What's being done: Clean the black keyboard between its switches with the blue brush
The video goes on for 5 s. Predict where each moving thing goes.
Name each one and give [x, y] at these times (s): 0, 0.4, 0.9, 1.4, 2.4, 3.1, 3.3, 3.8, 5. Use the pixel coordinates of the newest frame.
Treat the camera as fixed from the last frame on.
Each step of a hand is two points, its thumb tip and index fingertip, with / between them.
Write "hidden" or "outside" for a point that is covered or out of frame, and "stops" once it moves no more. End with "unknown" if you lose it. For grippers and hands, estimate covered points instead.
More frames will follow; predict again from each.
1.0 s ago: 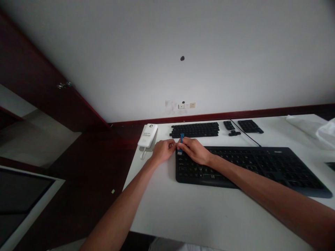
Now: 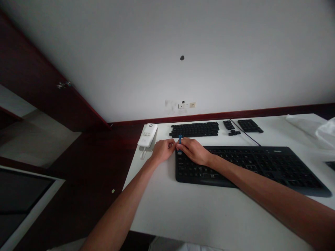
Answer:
small blue brush with white bristles: [180, 143] [180, 143] [179, 143] [179, 143] [179, 144] [180, 145] [179, 144] [180, 143] [186, 138]
right hand: [177, 145]/[180, 151] [177, 146]/[179, 151] [176, 147]/[177, 151] [176, 148]/[176, 151] [176, 148]/[179, 152] [176, 146]/[180, 152] [176, 146]/[180, 152] [177, 145]/[180, 151] [183, 139]/[183, 145]

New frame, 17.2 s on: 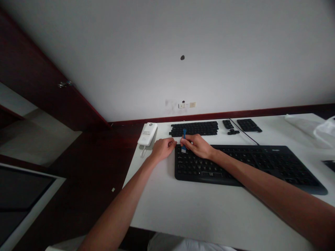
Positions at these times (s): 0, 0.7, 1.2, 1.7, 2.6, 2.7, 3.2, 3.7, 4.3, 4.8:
small blue brush with white bristles: [184, 139] [184, 140] [183, 141] [183, 142] [183, 142] [183, 141] [184, 141] [182, 145] [195, 147] [195, 152]
right hand: [182, 140]/[182, 146] [181, 141]/[183, 147] [180, 142]/[182, 148] [180, 143]/[182, 150] [180, 143]/[182, 148] [180, 142]/[183, 148] [180, 144]/[182, 150] [182, 150]/[183, 154] [195, 153]/[193, 158] [197, 157]/[187, 160]

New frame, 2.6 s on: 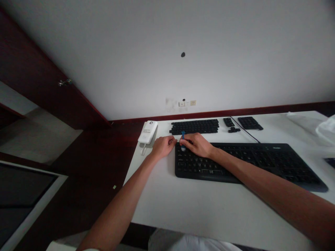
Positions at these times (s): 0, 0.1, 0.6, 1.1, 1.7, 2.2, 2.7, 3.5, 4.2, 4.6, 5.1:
small blue brush with white bristles: [183, 140] [183, 139] [185, 139] [183, 143] [196, 145] [196, 150] [194, 147] [195, 149] [195, 154] [195, 154] [196, 158]
right hand: [180, 141]/[182, 146] [180, 140]/[183, 146] [181, 142]/[183, 148] [182, 148]/[183, 152] [195, 151]/[193, 156] [197, 155]/[187, 158] [195, 150]/[186, 153] [195, 155]/[188, 157] [195, 158]/[188, 162] [195, 158]/[188, 162] [197, 163]/[189, 167]

